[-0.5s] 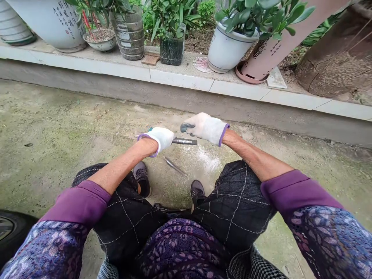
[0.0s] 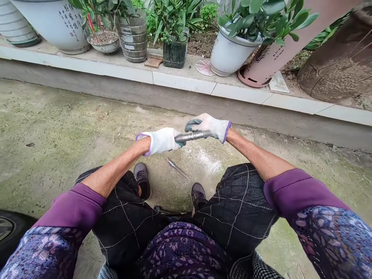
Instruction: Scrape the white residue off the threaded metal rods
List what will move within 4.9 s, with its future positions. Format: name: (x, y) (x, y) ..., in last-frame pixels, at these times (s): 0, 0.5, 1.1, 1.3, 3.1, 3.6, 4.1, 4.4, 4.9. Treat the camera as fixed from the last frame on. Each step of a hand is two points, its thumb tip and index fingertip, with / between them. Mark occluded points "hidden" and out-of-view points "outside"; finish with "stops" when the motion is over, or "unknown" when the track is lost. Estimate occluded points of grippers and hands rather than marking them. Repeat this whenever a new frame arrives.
long threaded metal rod: (177, 139) (167, 128) (167, 126) (162, 127) hidden (175, 134) (162, 112) (165, 109) (185, 107)
thin threaded metal rod: (177, 168) (175, 170) (177, 169) (176, 171) (179, 174) (180, 176) (179, 179) (179, 180) (182, 176)
left hand: (180, 148)/(180, 148) (167, 133)/(165, 134) (168, 130)/(167, 130) (162, 129)/(161, 130) unknown
right hand: (191, 130)/(187, 133) (182, 137)/(178, 140) (188, 137)/(185, 139) (179, 145)/(178, 149) (185, 138)/(181, 141) (192, 130)/(189, 133) (196, 126)/(190, 126) (172, 128)/(173, 128) (187, 117)/(188, 119)

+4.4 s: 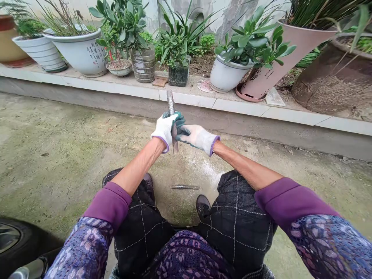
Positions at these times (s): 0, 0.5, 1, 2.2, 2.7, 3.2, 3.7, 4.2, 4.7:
long threaded metal rod: (173, 122) (190, 120) (199, 130) (215, 124) (203, 165) (211, 131) (207, 144) (202, 134) (201, 136)
thin threaded metal rod: (185, 187) (188, 182) (194, 181) (197, 186) (189, 185) (185, 186) (177, 173) (180, 177) (182, 176)
left hand: (180, 115)/(178, 114) (182, 119)/(182, 120) (193, 125)/(193, 123) (201, 152)/(203, 154) (188, 148)/(192, 148) (194, 148)/(197, 149) (192, 144)/(193, 145) (193, 141)/(195, 141) (193, 144)/(196, 144)
right hand: (178, 138)/(179, 138) (192, 128)/(193, 130) (206, 139)/(201, 140) (215, 130)/(213, 129) (208, 170)/(209, 172) (210, 137)/(207, 135) (210, 150)/(209, 150) (203, 139)/(200, 136) (201, 141)/(198, 138)

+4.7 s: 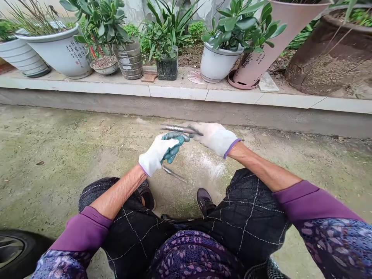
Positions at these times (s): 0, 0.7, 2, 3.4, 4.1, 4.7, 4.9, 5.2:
long threaded metal rod: (193, 131) (196, 133) (197, 150) (201, 159) (200, 138) (211, 138) (212, 134) (215, 130)
thin threaded metal rod: (174, 174) (176, 175) (176, 174) (175, 177) (172, 185) (176, 183) (178, 181) (183, 182)
left hand: (183, 141)/(187, 141) (184, 151)/(189, 149) (183, 152)/(187, 152) (185, 154)/(189, 152) (190, 147)/(194, 148) (197, 146)/(200, 145) (200, 144)/(205, 141) (202, 146)/(208, 144)
right hand: (193, 137)/(190, 134) (196, 140)/(192, 136) (197, 158)/(192, 156) (204, 162)/(205, 163) (200, 148)/(194, 141) (211, 145)/(209, 142) (215, 141)/(211, 136) (215, 139)/(211, 135)

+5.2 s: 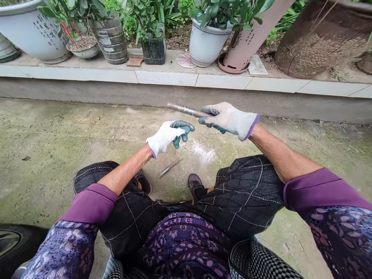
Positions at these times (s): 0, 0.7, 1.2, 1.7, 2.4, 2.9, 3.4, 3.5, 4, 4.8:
long threaded metal rod: (201, 115) (201, 127) (197, 119) (198, 122) (199, 125) (196, 123) (202, 124) (201, 119) (197, 120) (200, 123)
thin threaded metal rod: (170, 167) (170, 163) (170, 165) (176, 164) (174, 161) (174, 161) (177, 158) (177, 159) (175, 158) (173, 155)
left hand: (188, 131)/(194, 129) (184, 134)/(188, 134) (185, 131)/(189, 131) (179, 136)/(183, 138) (184, 134)/(186, 134) (182, 132)/(187, 132) (185, 133)/(187, 134) (183, 131)/(186, 130) (181, 135)/(187, 134) (183, 132)/(187, 133)
right hand: (200, 124)/(197, 120) (201, 133)/(201, 132) (195, 128)/(192, 123) unknown

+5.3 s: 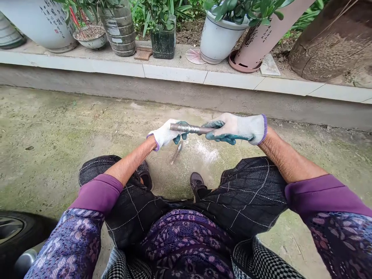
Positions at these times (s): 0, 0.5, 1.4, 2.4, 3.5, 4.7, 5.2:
long threaded metal rod: (207, 131) (210, 121) hidden hidden (212, 125) hidden (212, 123)
thin threaded metal rod: (177, 152) (176, 150) (174, 151) (173, 155) (180, 156) (184, 155) (182, 153)
left hand: (187, 132)/(192, 133) (189, 129)/(192, 129) (189, 130)/(192, 131) (189, 129)/(191, 131) (187, 128)/(189, 129) (188, 130)/(189, 131) (184, 127)/(187, 126)
right hand: (206, 140)/(201, 137) (210, 129)/(207, 126) unknown

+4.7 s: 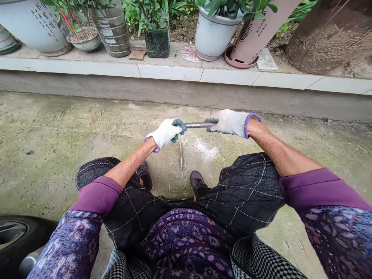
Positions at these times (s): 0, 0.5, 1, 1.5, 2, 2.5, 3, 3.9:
long threaded metal rod: hidden (207, 123) (208, 123) (199, 104) (170, 126) (152, 127) (141, 127) (158, 126)
thin threaded metal rod: (181, 155) (179, 153) (181, 151) (175, 146) (174, 136) (182, 133) (185, 139) (184, 141)
left hand: (184, 130)/(186, 131) (180, 127)/(183, 126) (183, 127)/(185, 127) (171, 107)/(171, 105) (164, 106)/(167, 108) (167, 109)/(173, 118) (160, 129)/(157, 124) (171, 129)/(169, 128)

